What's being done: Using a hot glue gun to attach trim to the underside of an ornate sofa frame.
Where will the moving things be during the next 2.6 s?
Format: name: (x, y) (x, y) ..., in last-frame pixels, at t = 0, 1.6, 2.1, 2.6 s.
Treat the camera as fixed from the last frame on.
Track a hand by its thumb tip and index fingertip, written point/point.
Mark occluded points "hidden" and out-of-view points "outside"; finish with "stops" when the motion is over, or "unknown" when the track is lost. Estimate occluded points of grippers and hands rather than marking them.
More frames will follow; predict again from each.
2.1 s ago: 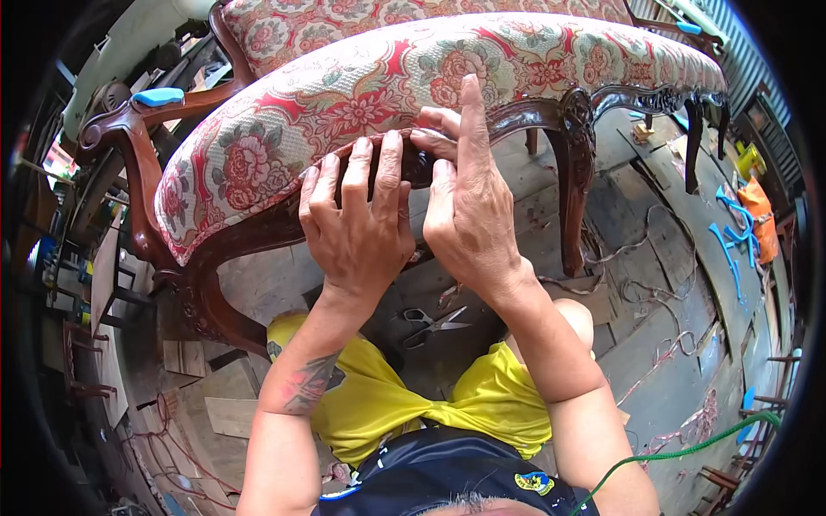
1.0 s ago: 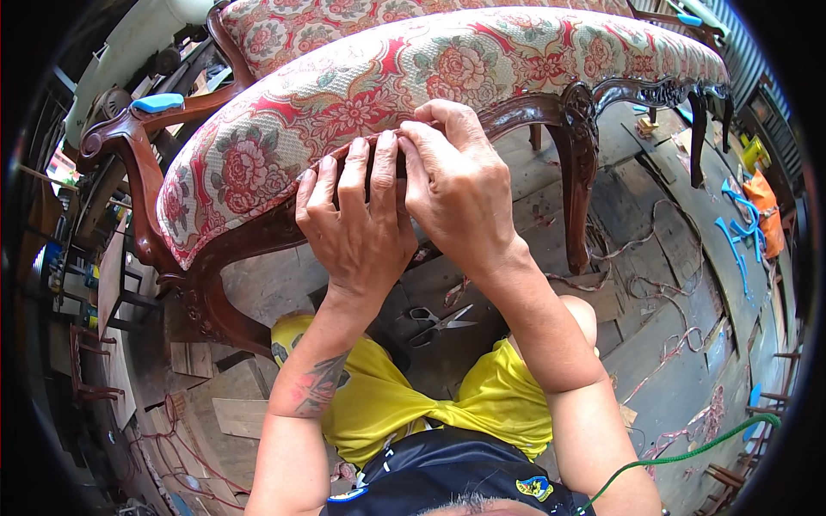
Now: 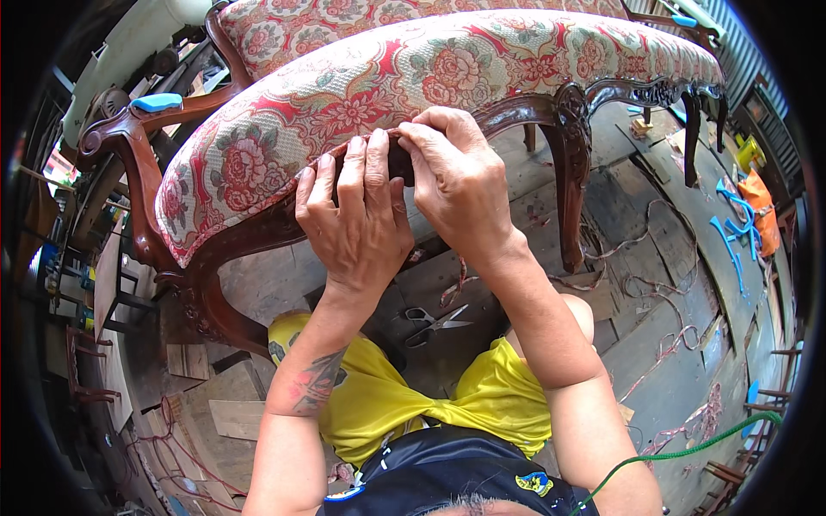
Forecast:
left hand: (393, 177)/(378, 137) (418, 179)/(396, 136) unknown
right hand: (414, 150)/(405, 129) (428, 126)/(431, 123) (711, 268)/(690, 267) (552, 428)/(548, 431)

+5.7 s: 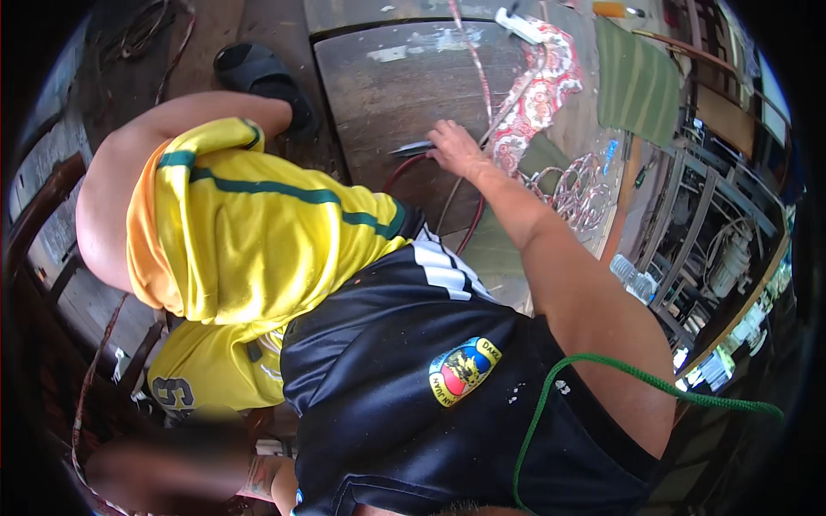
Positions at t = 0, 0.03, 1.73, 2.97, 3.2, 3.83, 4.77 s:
green tin can: hidden hidden hidden (286, 204) (264, 156) (302, 36) (214, 86)
floral fabric trim cord: (98, 355) (97, 350) (107, 350) (117, 334) (110, 342) (110, 347) (95, 384)
pneumatic staple gun: (418, 148) (417, 149) (572, 135) (572, 135) (572, 135) hidden hidden
right hand: (431, 150)/(431, 139) (431, 152)/(431, 140) (142, 99)/(142, 81) (345, 210)/(341, 207) (353, 163)/(352, 155) (392, 33)/(377, 22) unknown

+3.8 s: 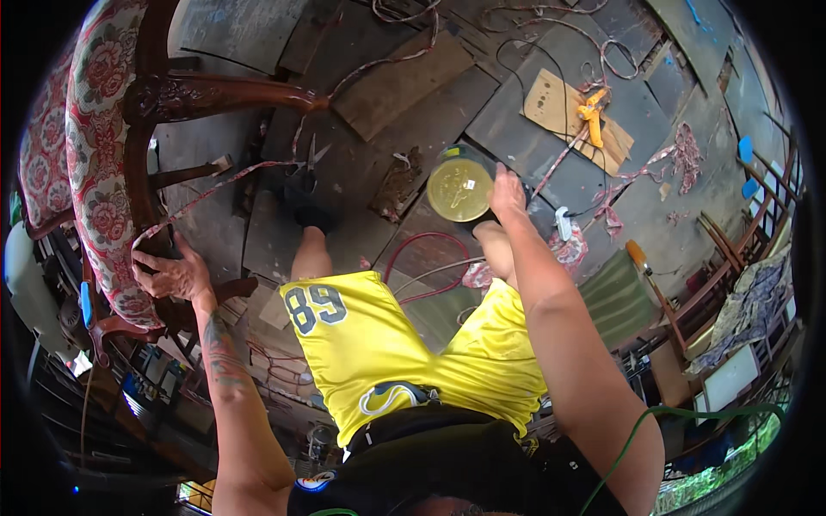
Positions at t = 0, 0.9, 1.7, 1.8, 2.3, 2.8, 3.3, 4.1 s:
green tin can: (460, 186) (415, 185) hidden hidden hidden hidden hidden hidden
floral fabric trim cord: (213, 190) (194, 208) (184, 215) (183, 216) (183, 223) (180, 213) (208, 235) (249, 225)
left hand: (178, 228)/(132, 253) (195, 229)/(149, 248) (174, 230)/(142, 257) (173, 231)/(141, 256) (151, 244)/(133, 248) (153, 247)/(139, 251) (152, 244)/(138, 253) (134, 212)/(130, 217)
right hand: (497, 184)/(499, 167) (583, 98)/(587, 85) (399, 40)/(399, 35) (393, 41)/(392, 36) (336, 15)/(333, 7) (376, 96)/(370, 92) (340, 167)/(340, 161) (339, 164)/(334, 160)

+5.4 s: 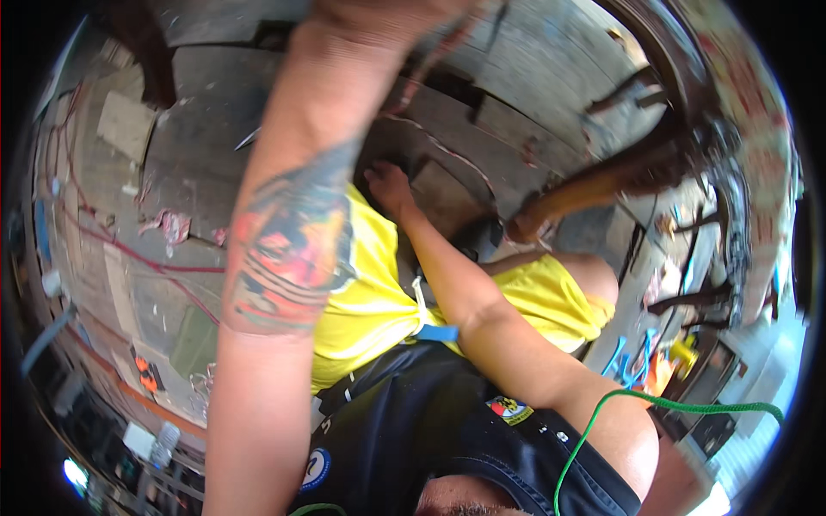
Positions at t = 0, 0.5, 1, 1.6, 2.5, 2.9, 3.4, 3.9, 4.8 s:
yellow hot glue gun: hidden (480, 389) (480, 389) (472, 368) (665, 436) (773, 215) (703, 94) (690, 82) (739, 120)
floral fabric trim cord: hidden hidden outside (457, 45) (375, 104) (402, 99) (384, 117) (398, 142) (398, 140)
right hand: (366, 172)/(373, 162) (572, 401)/(567, 357) (506, 402)/(504, 400) (450, 358)/(458, 359) (633, 430)/(668, 393) (753, 291)/(750, 209) (729, 163)/(679, 65) (706, 127)/(652, 66) (759, 181)/(694, 110)

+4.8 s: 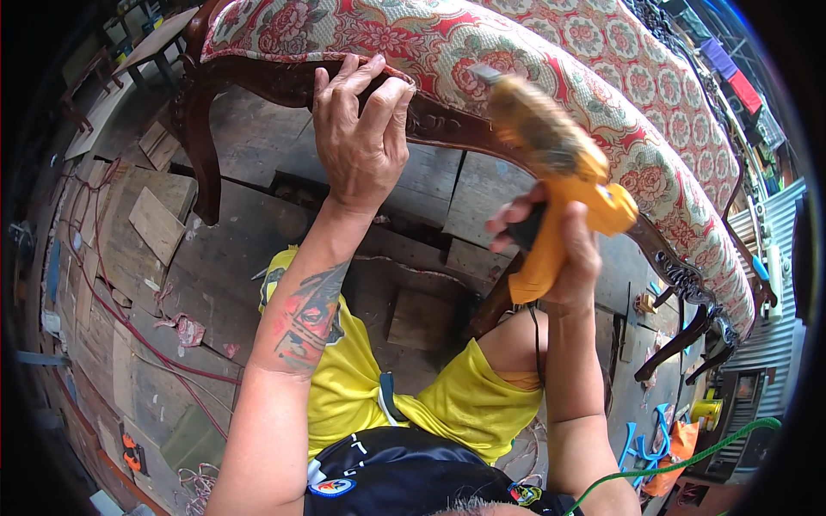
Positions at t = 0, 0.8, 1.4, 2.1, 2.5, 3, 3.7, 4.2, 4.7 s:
yellow hot glue gun: (563, 174) (518, 163) stops
right hand: (581, 200)/(527, 190) (503, 179)/(485, 170) (486, 178)/(476, 171) (476, 184)/(472, 158) (478, 190)/(471, 159) (483, 176)/(469, 163) stops

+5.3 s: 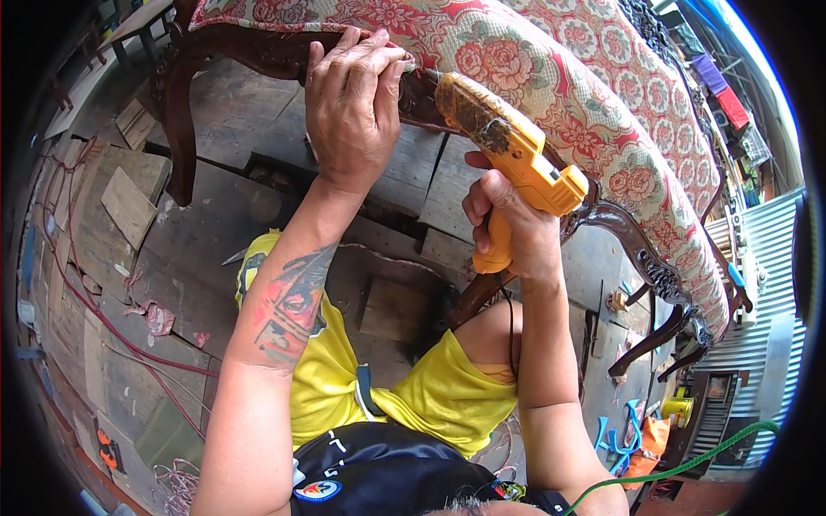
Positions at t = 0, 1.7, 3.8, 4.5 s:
yellow hot glue gun: (511, 154) (517, 159) (524, 167) (525, 171)
right hand: (483, 168)/(470, 157) (485, 178)/(477, 165) (495, 185)/(484, 172) (495, 190)/(484, 174)

